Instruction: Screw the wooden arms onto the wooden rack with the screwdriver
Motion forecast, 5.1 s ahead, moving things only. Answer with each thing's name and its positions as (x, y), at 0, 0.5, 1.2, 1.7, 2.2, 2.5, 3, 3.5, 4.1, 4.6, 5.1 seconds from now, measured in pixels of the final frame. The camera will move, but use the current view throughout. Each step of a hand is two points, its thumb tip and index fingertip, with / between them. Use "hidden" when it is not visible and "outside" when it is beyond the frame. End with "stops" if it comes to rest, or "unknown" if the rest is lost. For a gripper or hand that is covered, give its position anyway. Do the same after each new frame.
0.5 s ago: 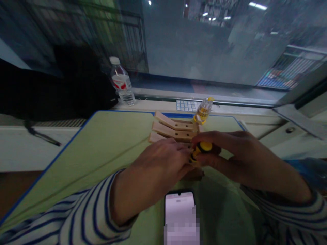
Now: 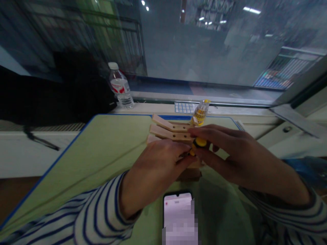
right hand: (200, 155)/(188, 139) (196, 155)/(192, 146) (196, 154)/(190, 146) (194, 155)/(193, 146) (202, 153)/(194, 147) (200, 153)/(196, 143) (198, 152)/(195, 141) (205, 151)/(193, 139) (202, 151)/(197, 146) (201, 155)/(196, 146) (203, 154)/(191, 140)

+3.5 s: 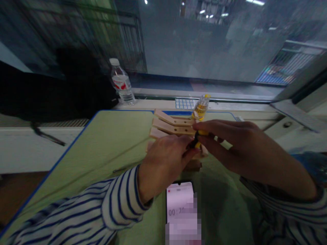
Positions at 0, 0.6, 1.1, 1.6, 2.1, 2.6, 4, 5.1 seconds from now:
right hand: (204, 141)/(193, 131) (202, 142)/(197, 137) (200, 145)/(196, 137) (203, 144)/(191, 131) (202, 143)/(193, 138) (198, 143)/(194, 136) (200, 145)/(194, 139) (201, 144)/(190, 137)

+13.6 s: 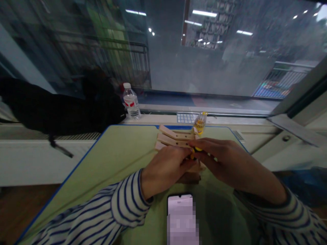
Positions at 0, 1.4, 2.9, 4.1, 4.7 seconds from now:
left hand: (194, 162)/(194, 162) (194, 162)/(196, 162) (194, 162)/(195, 162) (184, 178)/(184, 171) (186, 179)/(188, 169)
right hand: (198, 153)/(184, 145) (200, 155)/(190, 147) (202, 154)/(193, 146) (199, 153)/(195, 144) (200, 151)/(195, 143)

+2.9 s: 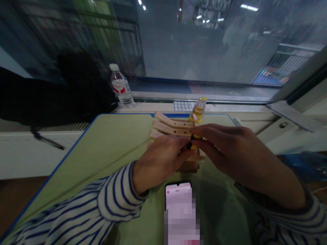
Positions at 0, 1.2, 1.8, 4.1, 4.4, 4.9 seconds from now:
left hand: (192, 151)/(193, 151) (181, 167)/(181, 159) (184, 168)/(185, 158) unknown

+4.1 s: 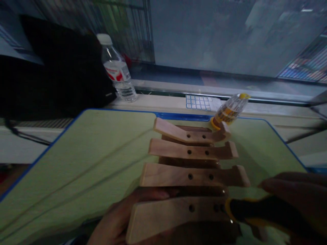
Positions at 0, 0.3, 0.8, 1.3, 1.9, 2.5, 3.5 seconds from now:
black and yellow screwdriver: hidden hidden hidden (274, 224) (256, 189) (271, 209) (264, 209)

